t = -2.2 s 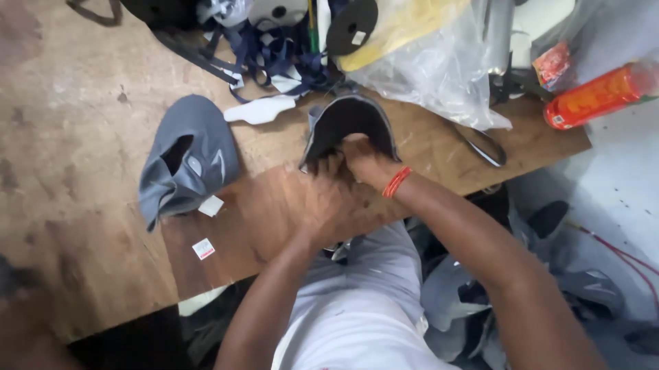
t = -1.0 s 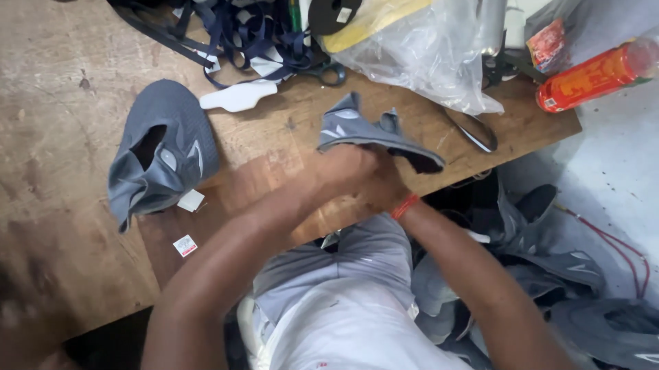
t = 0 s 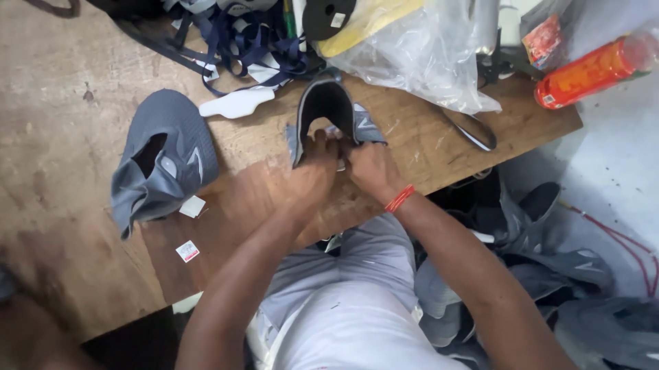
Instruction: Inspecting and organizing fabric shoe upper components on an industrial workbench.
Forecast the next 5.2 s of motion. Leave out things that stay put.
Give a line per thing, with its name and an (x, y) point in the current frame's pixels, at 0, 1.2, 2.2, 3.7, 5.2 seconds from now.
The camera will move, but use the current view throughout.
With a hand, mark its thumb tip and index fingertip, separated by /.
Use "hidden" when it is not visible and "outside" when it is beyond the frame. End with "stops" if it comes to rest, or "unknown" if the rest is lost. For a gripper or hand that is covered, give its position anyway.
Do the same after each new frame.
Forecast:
grey fabric shoe upper: (332, 115) (346, 134) (302, 126) (325, 137) (330, 154)
left hand: (327, 159)/(330, 142) (332, 191)/(329, 193) (304, 146)/(307, 141) (333, 144)/(332, 123) (326, 191)/(325, 166)
right hand: (348, 156)/(347, 153) (356, 166)/(347, 139) (328, 152)/(329, 138) (364, 156)/(357, 143) (336, 167)/(332, 144)

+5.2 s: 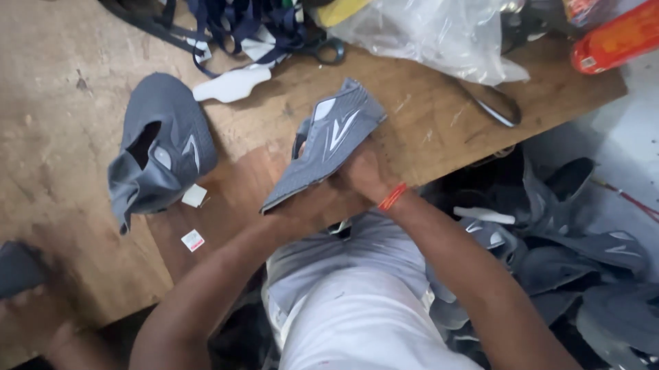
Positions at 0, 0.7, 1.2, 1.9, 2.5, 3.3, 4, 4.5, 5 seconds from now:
grey fabric shoe upper: (324, 144) (306, 132) (336, 141) (346, 123) (351, 116) (355, 118) (350, 115) (350, 126) (516, 218)
left hand: (323, 182)/(321, 156) (340, 186)/(337, 150) (317, 143)/(307, 121) (311, 140)/(316, 120) (314, 145)/(318, 120) (328, 168)/(322, 165) (347, 187)/(336, 146) (352, 205)/(345, 198) (454, 217)/(491, 200)
right hand: (331, 158)/(325, 134) (347, 147)/(339, 121) (313, 227)/(317, 229) (348, 137)/(326, 121) (338, 109)/(336, 102) (356, 136)/(342, 121) (354, 134)/(337, 123) (323, 155)/(315, 144) (290, 231)/(276, 214)

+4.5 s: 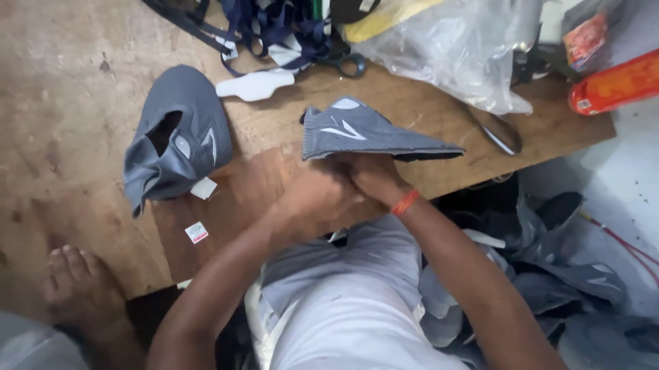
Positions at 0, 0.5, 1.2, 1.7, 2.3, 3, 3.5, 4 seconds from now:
grey fabric shoe upper: (369, 134) (531, 234) hidden hidden hidden hidden hidden hidden
grey fabric shoe upper: (178, 136) (178, 136) (189, 147) (371, 209) (379, 212) (352, 133) (331, 127) (356, 96)
left hand: (364, 211)/(356, 203) (469, 229)/(507, 215) (170, 137)/(159, 135) (322, 216)/(365, 195) (310, 149)/(309, 100) (376, 214)/(383, 215) (334, 158)/(332, 135) (343, 126)/(342, 115)
right hand: (338, 159)/(332, 147) (300, 230)/(287, 212) (321, 206)/(310, 198) (389, 186)/(392, 153) (411, 186)/(398, 160) (393, 135)/(382, 125) (329, 168)/(310, 149) (365, 138)/(370, 128)

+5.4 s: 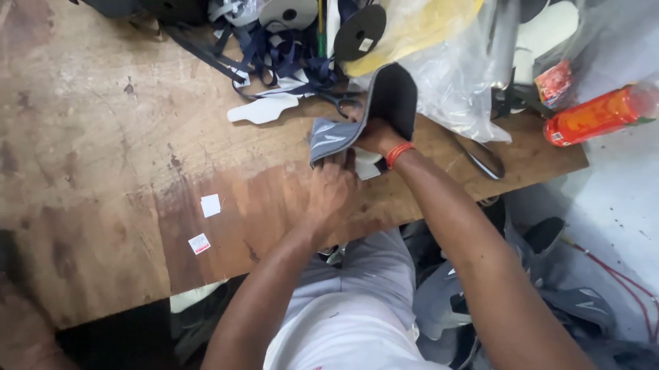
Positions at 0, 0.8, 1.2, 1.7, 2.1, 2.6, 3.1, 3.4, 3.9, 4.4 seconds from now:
grey fabric shoe upper: (366, 118) (354, 160) (361, 163) (363, 147) (348, 139) (349, 149) (355, 145) (356, 174) (351, 173) (366, 161)
left hand: (359, 177)/(348, 151) (359, 178)/(357, 147) (358, 202)/(358, 169) (347, 179)/(350, 174) (323, 166)/(330, 158) (336, 183)/(343, 161) (345, 163)/(346, 148) (356, 187)/(360, 165) (341, 224)/(337, 223) (367, 208)/(369, 205)
right hand: (341, 135)/(347, 109) (361, 168)/(355, 149) (358, 180)/(355, 160) (361, 186)/(354, 171) (362, 179)/(358, 161) (363, 186)/(352, 165) (368, 191)/(359, 175) (368, 194)/(355, 177) (354, 202)/(350, 182) (376, 180)/(371, 170)

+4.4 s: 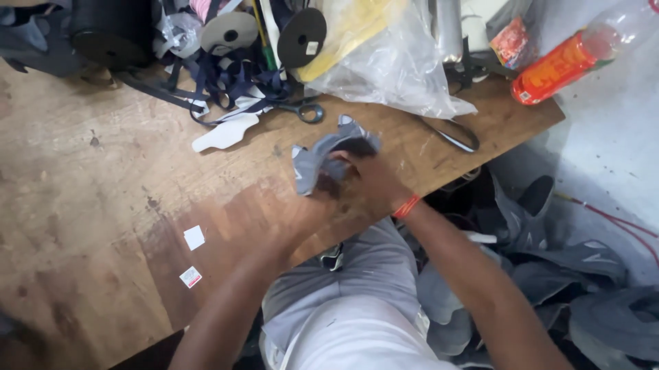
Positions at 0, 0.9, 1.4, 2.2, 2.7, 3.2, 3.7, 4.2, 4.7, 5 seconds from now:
grey fabric shoe upper: (332, 154) (275, 157) (295, 171) (297, 172) (291, 170) (295, 183) (300, 179) (295, 168) (283, 174) (308, 168)
left hand: (340, 201)/(343, 198) (291, 164)/(292, 151) (303, 174)/(304, 149) (287, 204)/(286, 180) (306, 195)/(303, 166) (306, 197)/(302, 168) (335, 214)/(328, 183) (331, 211)/(328, 186) (315, 190)/(306, 164) (303, 186)/(299, 170)
right hand: (344, 172)/(339, 162) (311, 164)/(307, 153) (320, 177)/(318, 168) (332, 182)/(325, 170) (318, 189)/(314, 178) (315, 222)/(311, 189) (310, 185)/(304, 171) (296, 196)/(285, 177) (316, 164)/(306, 148) (297, 224)/(293, 216)

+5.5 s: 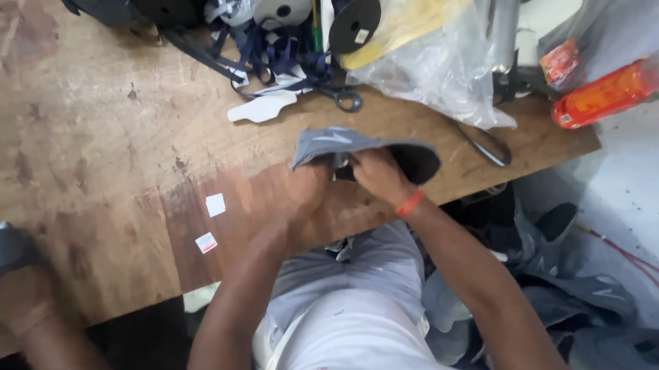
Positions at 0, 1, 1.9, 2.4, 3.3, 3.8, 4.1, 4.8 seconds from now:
grey fabric shoe upper: (362, 151) (370, 146) (371, 145) (363, 152) (360, 167) (365, 169) (370, 162) (547, 250)
left hand: (333, 156)/(331, 142) (331, 180)/(336, 167) (333, 167)/(336, 156) (331, 189)/(342, 168) (361, 209)/(352, 176) (363, 231)/(356, 198) (369, 231)/(356, 200) (443, 224)/(460, 175)
right hand: (354, 162)/(344, 142) (357, 155)/(354, 135) (354, 150)/(354, 135) (356, 158)/(351, 141) (360, 207)/(352, 192) (346, 185)/(341, 166) (352, 177)/(349, 166) (325, 204)/(317, 186)

